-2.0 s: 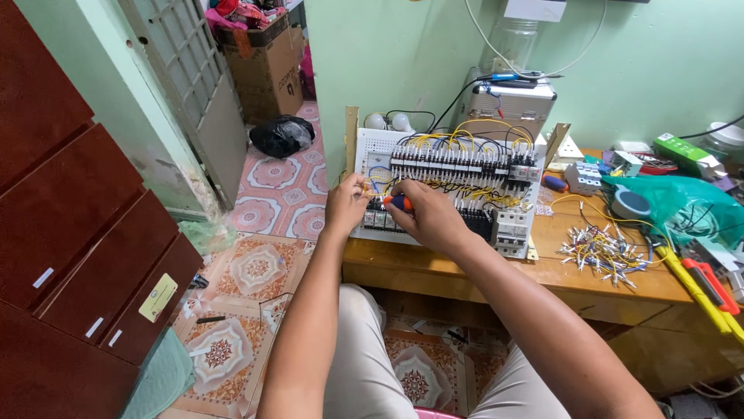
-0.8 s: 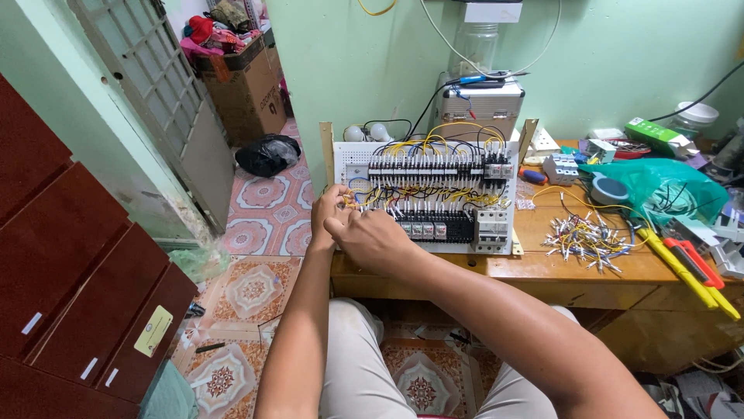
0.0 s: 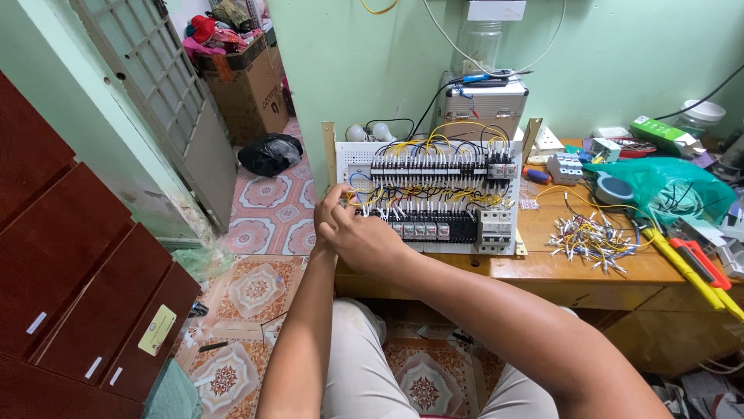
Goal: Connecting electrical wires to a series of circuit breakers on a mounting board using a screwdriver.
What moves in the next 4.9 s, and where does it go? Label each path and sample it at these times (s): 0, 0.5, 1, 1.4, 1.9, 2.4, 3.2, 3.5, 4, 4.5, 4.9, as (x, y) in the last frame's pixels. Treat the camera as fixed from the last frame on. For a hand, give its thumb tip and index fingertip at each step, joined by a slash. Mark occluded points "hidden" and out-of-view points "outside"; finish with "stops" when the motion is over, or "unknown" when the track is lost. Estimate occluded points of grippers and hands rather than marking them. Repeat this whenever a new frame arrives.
orange and blue screwdriver: hidden hidden hidden hidden hidden hidden (519, 321) (528, 337) (493, 293) (396, 233) (344, 223)
short blue wire with white ends: (357, 175) (356, 176) (357, 187) hidden hidden hidden hidden (360, 191) (357, 192) stops
left hand: (357, 198)/(352, 191) (351, 198)/(342, 181) (348, 213)/(344, 209) (343, 230)/(343, 223) (348, 229)/(343, 230) (342, 229)/(343, 230) (376, 210)/(359, 188) (351, 200)/(355, 188) (341, 213)/(349, 200) (390, 244)/(397, 206) (350, 225)/(329, 203)
right hand: (344, 236)/(338, 230) (349, 237)/(340, 222) (356, 232)/(345, 218) (361, 233)/(353, 223) (349, 236)/(350, 224) (354, 228)/(353, 227) (531, 313)/(529, 320) (542, 329)/(540, 339) (503, 301)/(504, 290) (389, 240)/(387, 222) (372, 211)/(372, 209)

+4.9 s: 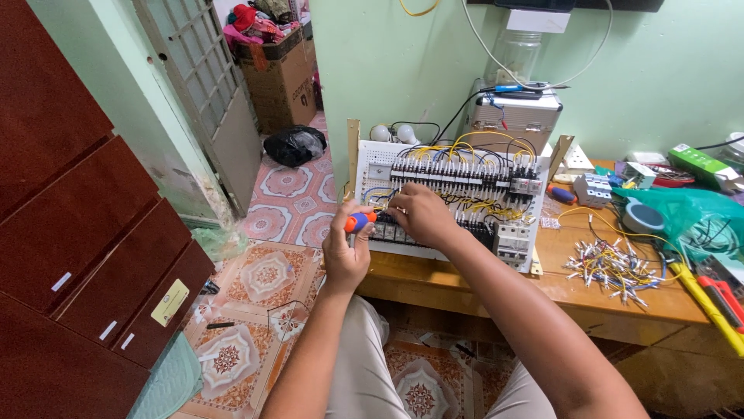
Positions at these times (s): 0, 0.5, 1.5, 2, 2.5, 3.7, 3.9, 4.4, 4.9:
orange and blue screwdriver: (363, 220) (365, 219) (374, 221) (375, 227) (368, 226) (376, 224) (376, 224) (375, 224) (385, 227)
left hand: (368, 223)/(350, 198) (372, 223)/(363, 202) (383, 230)/(385, 204) (384, 235)/(379, 222) (380, 232)/(366, 214) (372, 230)/(377, 216) (375, 232)/(379, 218) (369, 230)/(375, 238) (377, 236)/(387, 230)
right hand: (391, 211)/(392, 209) (380, 199)/(385, 204) (385, 197)/(382, 203) (380, 196)/(382, 199) (381, 194)/(381, 195) (384, 190)/(380, 190) (384, 198)/(381, 197) (387, 195)/(380, 202) (387, 197)/(380, 203)

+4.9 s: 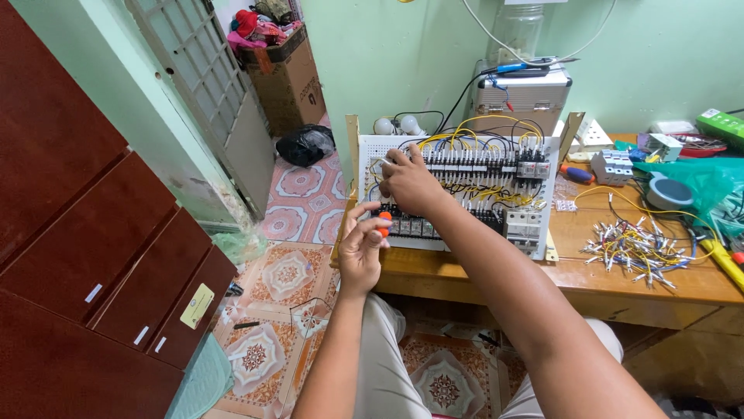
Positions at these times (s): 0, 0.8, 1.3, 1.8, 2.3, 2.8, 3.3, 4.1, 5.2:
left hand: (375, 232)/(387, 225) (382, 232)/(377, 225) (383, 230)/(375, 212) (370, 232)/(365, 213) (371, 230)/(371, 213) (394, 239)/(407, 219) (386, 227)/(359, 225) (375, 233)/(375, 219) (372, 229)/(378, 209)
right hand: (389, 191)/(383, 198) (391, 192)/(386, 197) (386, 192)/(386, 198) (388, 193)/(388, 197) (390, 192)/(389, 198) (388, 193)/(390, 197) (388, 194)/(389, 198) (384, 187)/(383, 182) (390, 237)/(374, 220)

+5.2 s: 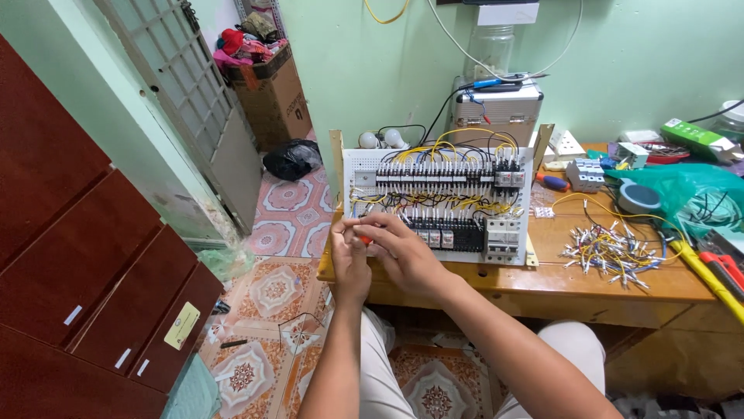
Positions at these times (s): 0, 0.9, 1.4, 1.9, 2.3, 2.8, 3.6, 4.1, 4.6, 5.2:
orange and blue screwdriver: (365, 239) (363, 237) (353, 242) (358, 250) (387, 243) (425, 223) hidden hidden hidden hidden
left hand: (351, 239)/(358, 220) (375, 233)/(369, 224) (366, 233)/(367, 227) (375, 247)/(373, 228) (376, 218)/(378, 211) (378, 210)/(382, 206) (383, 211)/(381, 206) stops
right hand: (368, 246)/(353, 230) (357, 249)/(365, 229) (349, 253)/(357, 239) (357, 257)/(358, 244) (384, 252)/(380, 234) (432, 225)/(433, 214) (377, 247)/(373, 229) (377, 238)/(379, 230) (379, 244)/(365, 235) (377, 252)/(368, 245)

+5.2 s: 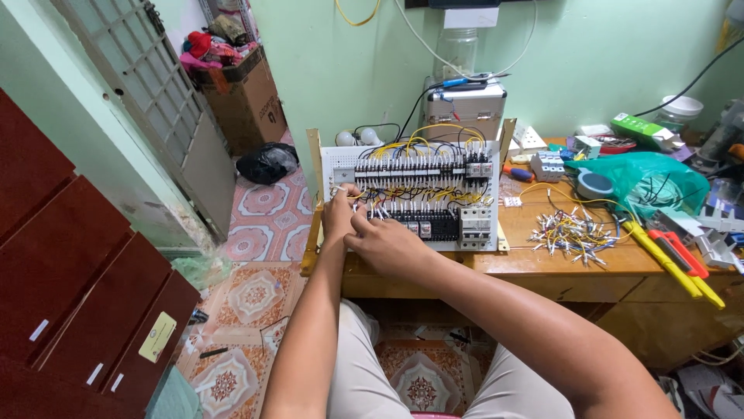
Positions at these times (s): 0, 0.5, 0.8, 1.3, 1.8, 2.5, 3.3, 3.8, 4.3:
orange and blue screwdriver: hidden hidden hidden hidden hidden hidden (509, 255) (543, 309) (440, 235)
left hand: (365, 208)/(360, 197) (359, 202)/(359, 193) (354, 203)/(352, 191) (359, 205)/(355, 197) (357, 205)/(352, 196) (355, 206)/(353, 196) (352, 196)/(351, 193) (372, 208)/(375, 194) (366, 203)/(368, 199)
right hand: (361, 245)/(353, 238) (364, 240)/(354, 233) (364, 236)/(351, 226) (368, 233)/(358, 219) (363, 229)/(352, 213) (360, 233)/(358, 222) (507, 254)/(518, 246) (555, 309)/(557, 307) (440, 242)/(444, 233)

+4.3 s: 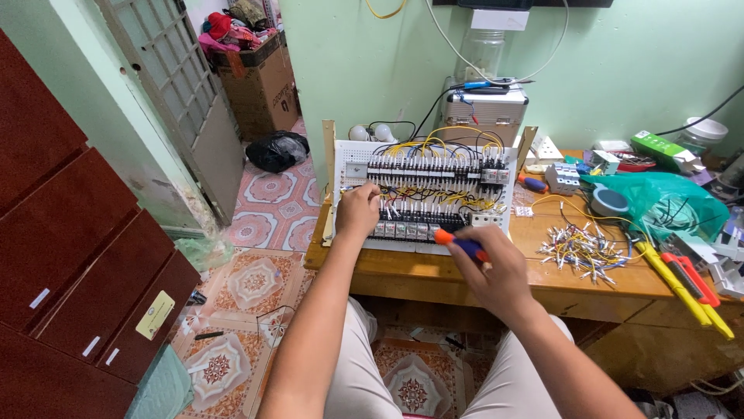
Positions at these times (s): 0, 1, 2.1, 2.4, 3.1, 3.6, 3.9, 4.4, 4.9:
orange and blue screwdriver: (451, 240) (381, 216) hidden hidden hidden hidden hidden hidden (385, 225)
left hand: (376, 200)/(379, 196) (378, 203)/(378, 196) (380, 201)/(379, 195) (378, 201)/(378, 194) (376, 203)/(376, 197) (376, 199)/(377, 193) (379, 203)/(382, 199) (375, 215)/(382, 215) (379, 207)/(387, 205)
right hand: (450, 247)/(456, 238) (383, 232)/(382, 225) (373, 238)/(364, 226) (374, 236)/(368, 222) (380, 231)/(368, 213) (380, 230)/(367, 214) (379, 225)/(366, 213) (382, 224)/(377, 211) (387, 241)/(384, 234)

